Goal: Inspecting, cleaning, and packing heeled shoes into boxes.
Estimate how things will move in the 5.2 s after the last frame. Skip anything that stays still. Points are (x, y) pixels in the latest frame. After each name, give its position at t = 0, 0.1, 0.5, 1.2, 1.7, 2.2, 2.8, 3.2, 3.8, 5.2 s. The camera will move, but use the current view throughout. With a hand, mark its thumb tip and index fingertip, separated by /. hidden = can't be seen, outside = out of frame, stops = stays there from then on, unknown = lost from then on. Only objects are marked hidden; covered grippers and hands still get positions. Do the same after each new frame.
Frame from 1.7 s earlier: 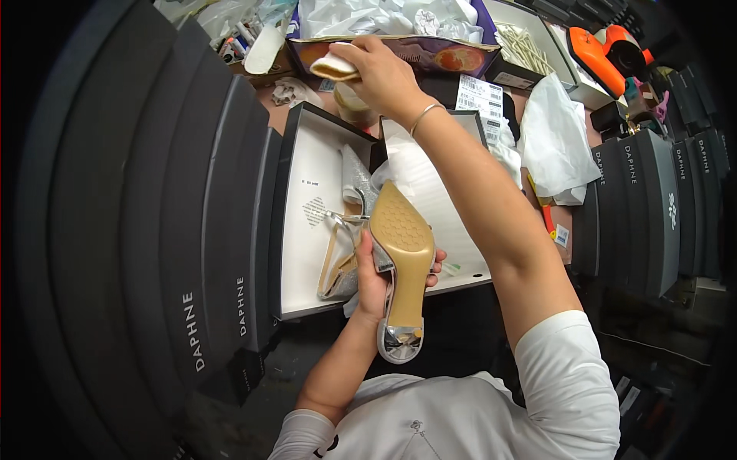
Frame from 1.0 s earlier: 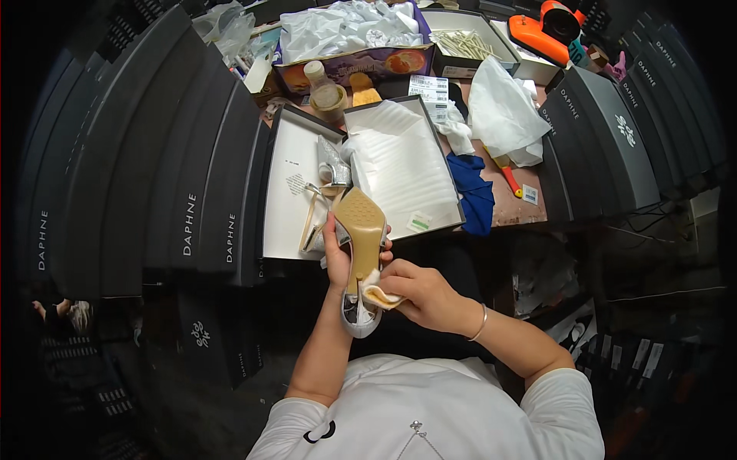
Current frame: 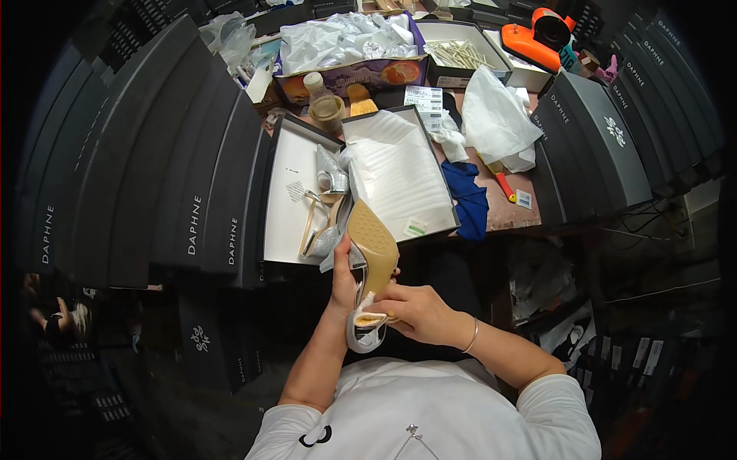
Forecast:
silver high-heeled shoe: (372, 267) (375, 261) (385, 253) (386, 167) stops
silver high-heeled shoe: (326, 201) (326, 201) (326, 201) (298, 180) (371, 249) (382, 269) (379, 265) (395, 260) (397, 267) (385, 193)
stained white and yellow cleaning cloth: (370, 315) (377, 280) (441, 206) (450, 222) (387, 285) (375, 248) (383, 246) (442, 264) (421, 216) (470, 152)
white foam wrapping sheet: (337, 236) (337, 236) (337, 236) (347, 226) (328, 216) stops
left hand: (342, 231)/(378, 229) (347, 232)/(385, 232) (353, 206)/(403, 209) (315, 196)/(303, 196) (311, 239)/(379, 249) (333, 262)/(388, 266) (340, 264)/(386, 273) (396, 311)/(392, 305) (395, 308)/(391, 305) (359, 209)/(406, 214)
right hand: (388, 302)/(376, 291) (393, 289)/(383, 276) (439, 217)/(439, 207) (445, 232)/(444, 226) (386, 295)/(380, 277) (387, 276)/(375, 259) (404, 257)/(395, 240) (441, 273)/(442, 260) (434, 227)/(436, 214) (437, 276)/(412, 246)

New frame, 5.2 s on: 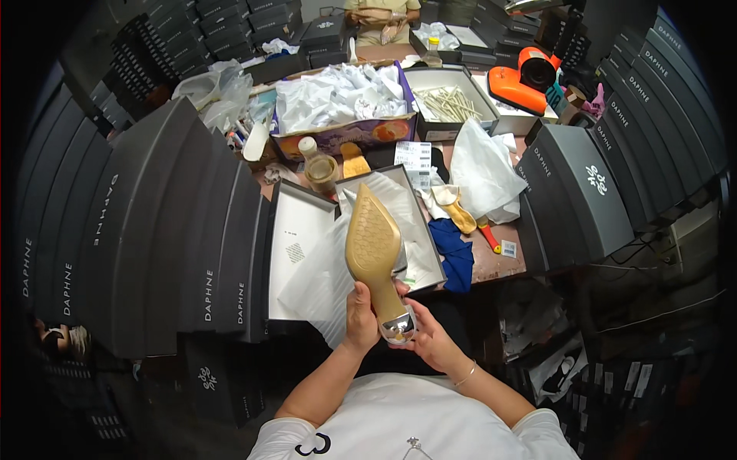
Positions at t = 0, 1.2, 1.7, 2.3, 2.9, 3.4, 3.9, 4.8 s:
silver high-heeled shoe: (377, 262) (372, 283) (514, 269) (528, 268) (473, 311) (405, 296) (430, 275) (466, 254)
white shoe dust bag: (485, 169) (485, 169) (485, 169) (453, 132) (395, 201) (392, 224) (407, 240) (473, 247)
left hand: (353, 279)/(395, 281) (337, 280)/(392, 271) (469, 219)/(464, 212) (416, 118)/(418, 114) (382, 227)/(382, 221) (376, 248)/(377, 236) (359, 269)/(361, 254) (464, 360)/(492, 343)
right hand: (421, 334)/(401, 304) (398, 359)/(402, 312) (507, 330)/(510, 297) (529, 329)/(520, 295) (523, 363)/(482, 333) (413, 346)/(411, 319) (491, 270)/(450, 269) (465, 279)/(453, 259)

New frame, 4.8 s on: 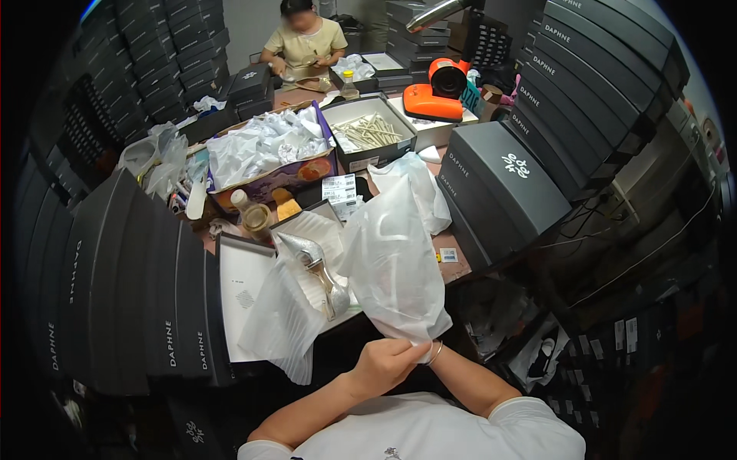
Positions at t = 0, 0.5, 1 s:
silver high-heeled shoe: (391, 270) (466, 290) (429, 223)
white shoe dust bag: (394, 262) (468, 297) (430, 221)
white shoe dust bag: (415, 184) (415, 184) (328, 193)
left hand: (417, 368)/(436, 346) (411, 232)/(414, 225) (316, 250)/(311, 244)
right hand: (395, 293)/(382, 278) (457, 318)/(450, 312) (414, 287)/(415, 272)

